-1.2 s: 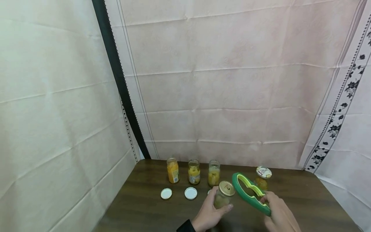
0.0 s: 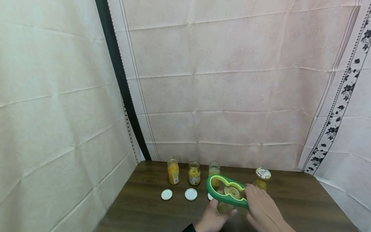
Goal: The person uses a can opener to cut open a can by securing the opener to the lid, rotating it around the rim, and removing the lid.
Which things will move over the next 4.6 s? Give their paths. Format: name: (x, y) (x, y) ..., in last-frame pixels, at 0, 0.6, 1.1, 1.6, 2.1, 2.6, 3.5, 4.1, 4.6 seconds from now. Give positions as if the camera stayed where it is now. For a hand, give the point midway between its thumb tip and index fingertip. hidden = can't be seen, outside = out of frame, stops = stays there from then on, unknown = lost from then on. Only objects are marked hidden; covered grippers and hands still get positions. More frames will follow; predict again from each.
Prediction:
green jar opener: (229, 192) (227, 194) (223, 196) (223, 197) (223, 200) (224, 199) (223, 207) (224, 206) (244, 192)
glass jar of pale food: (226, 206) (226, 208) (225, 210) (224, 210) (224, 211) (225, 213) (218, 227) (219, 224) (216, 217)
gold jar lid with white underside: (232, 193) (232, 195) (229, 198) (229, 199) (228, 202) (230, 201) (228, 209) (229, 206) (248, 193)
left hand: (233, 201) (233, 203) (236, 201) (233, 205) (233, 213) (232, 212) (233, 221) (234, 219) (223, 222)
right hand: (247, 202) (246, 205) (241, 208) (238, 203) (238, 207) (240, 212) (234, 211) (234, 208) (257, 198)

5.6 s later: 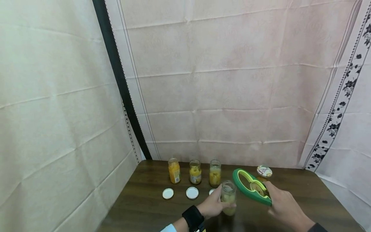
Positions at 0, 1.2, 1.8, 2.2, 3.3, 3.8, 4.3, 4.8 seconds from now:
green jar opener: (253, 188) (255, 191) (254, 193) (254, 195) (249, 198) (244, 208) (237, 216) (238, 215)
glass jar of pale food: (228, 198) (237, 182) (238, 174) stops
gold jar lid with white underside: (257, 189) (259, 192) (258, 195) (258, 197) (254, 200) (249, 209) (244, 217) (245, 216)
left hand: (233, 192) (239, 181) (234, 180) (234, 181) (230, 210) (236, 212) (241, 214) (241, 215)
right hand: (265, 195) (268, 201) (267, 203) (266, 205) (263, 207) (253, 215) (242, 220) (242, 219)

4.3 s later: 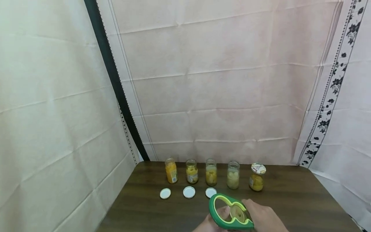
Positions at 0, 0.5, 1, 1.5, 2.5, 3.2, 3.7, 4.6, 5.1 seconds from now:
green jar opener: (231, 212) (232, 211) (236, 209) (244, 199) (260, 189) (263, 191) (263, 191) (277, 192) (284, 192)
gold jar lid with white underside: (238, 213) (238, 212) (242, 211) (234, 210) (235, 200) (235, 197) (235, 198) (229, 194) (229, 194)
left hand: (234, 210) (234, 210) (236, 209) (241, 212) (237, 203) (236, 199) (237, 199) (234, 209) (252, 187)
right hand: (236, 216) (236, 215) (239, 213) (257, 206) (272, 198) (275, 200) (279, 206) (289, 207) (293, 207)

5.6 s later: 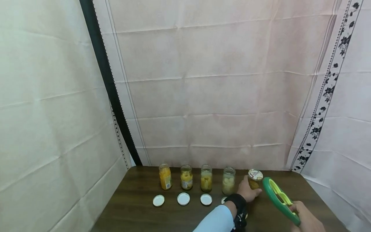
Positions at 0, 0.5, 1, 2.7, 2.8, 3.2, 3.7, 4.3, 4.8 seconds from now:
green jar opener: (281, 200) (278, 199) (274, 194) (232, 211) (232, 210) (230, 208) (230, 205) (230, 215) (229, 214)
short glass jar of yellow food: (254, 184) (255, 189) (248, 206) hidden (235, 225) (232, 230) (231, 219) outside outside
white patterned jar lid: (256, 175) (256, 177) (251, 197) (239, 213) (238, 213) (237, 210) (236, 208) (235, 217) (235, 215)
left hand: (255, 184) (256, 186) (249, 205) unknown
right hand: (291, 216) (289, 215) (284, 208) (253, 223) (253, 222) (248, 210) (248, 218) (244, 224) (245, 219)

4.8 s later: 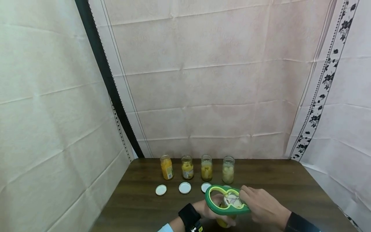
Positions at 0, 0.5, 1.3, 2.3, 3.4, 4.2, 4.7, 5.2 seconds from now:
green jar opener: (228, 200) (231, 201) (237, 194) (258, 197) (275, 197) (273, 198) (268, 199) (258, 199)
short glass jar of yellow food: (224, 218) (227, 217) (231, 210) (239, 198) (248, 174) stops
white patterned jar lid: (233, 201) (236, 201) (242, 194) (264, 198) (279, 200) (277, 200) (272, 201) (262, 200)
left hand: (239, 212) (239, 212) (241, 209) (245, 191) (247, 171) (247, 179) (235, 208) (232, 205)
right hand: (243, 204) (246, 204) (251, 199) (277, 209) (283, 216) (289, 212) (284, 212) (273, 212)

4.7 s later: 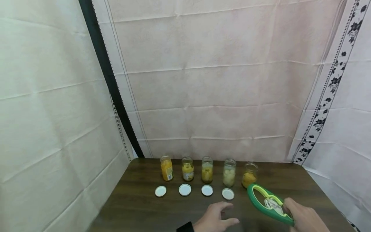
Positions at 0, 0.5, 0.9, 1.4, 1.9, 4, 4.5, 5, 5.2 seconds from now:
green jar opener: (270, 204) (259, 203) (240, 205) (237, 207) (244, 202) (269, 194) (266, 193) (264, 189) (264, 187)
white patterned jar lid: (274, 206) (263, 205) (245, 206) (244, 208) (241, 210) (255, 199) (254, 198) stops
left hand: (236, 212) (233, 210) (241, 200) (242, 203) (245, 204) (253, 204) unknown
right hand: (287, 218) (275, 218) (249, 217) (248, 218) (261, 211) (281, 207) (277, 204) (274, 199) (275, 197)

